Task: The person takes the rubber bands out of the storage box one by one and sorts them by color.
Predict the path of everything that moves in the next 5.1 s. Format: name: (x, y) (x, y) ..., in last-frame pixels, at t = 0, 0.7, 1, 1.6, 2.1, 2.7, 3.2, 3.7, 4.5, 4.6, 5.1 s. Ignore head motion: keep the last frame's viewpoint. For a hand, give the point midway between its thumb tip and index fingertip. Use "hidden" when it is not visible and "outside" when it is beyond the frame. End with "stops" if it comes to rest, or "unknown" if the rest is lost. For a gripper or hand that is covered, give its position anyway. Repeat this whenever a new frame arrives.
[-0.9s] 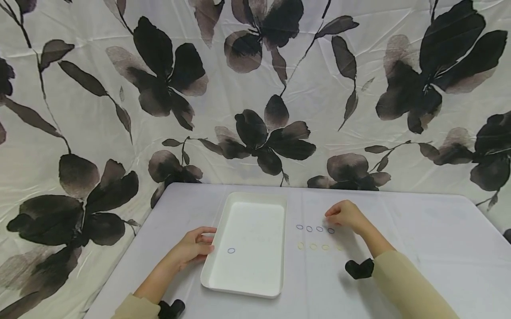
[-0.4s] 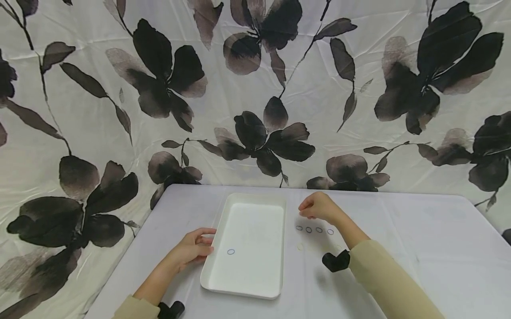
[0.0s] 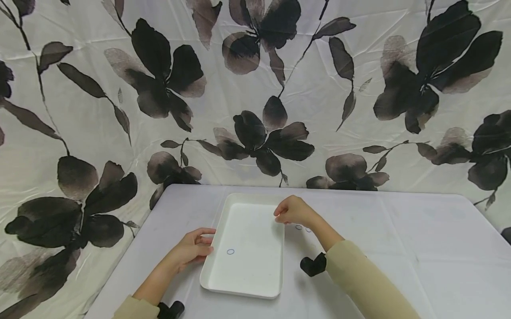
blue rubber band: (231, 252) (231, 252) (231, 252) (231, 252) (231, 253) (235, 251) (238, 243) (245, 235) (260, 232) (263, 231) (272, 229)
right hand: (269, 218) (241, 239) (233, 245) (226, 249) (227, 252) (231, 247) (233, 242) (239, 236) (254, 232) (256, 231) (265, 229)

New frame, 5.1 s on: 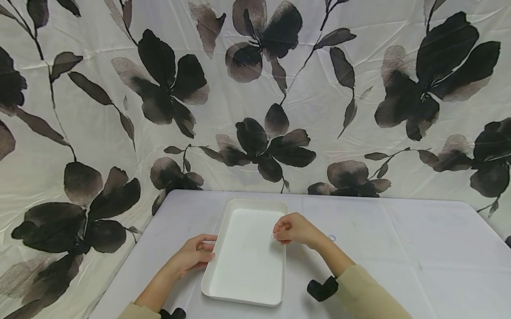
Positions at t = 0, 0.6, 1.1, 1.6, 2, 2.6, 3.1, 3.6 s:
blue rubber band: (274, 235) (284, 233) (292, 233) (303, 233) (311, 233) (323, 232) (332, 232) (338, 234)
right hand: (267, 235) (278, 232) (285, 231) (296, 231) (303, 230) (316, 231) (325, 231) (330, 233)

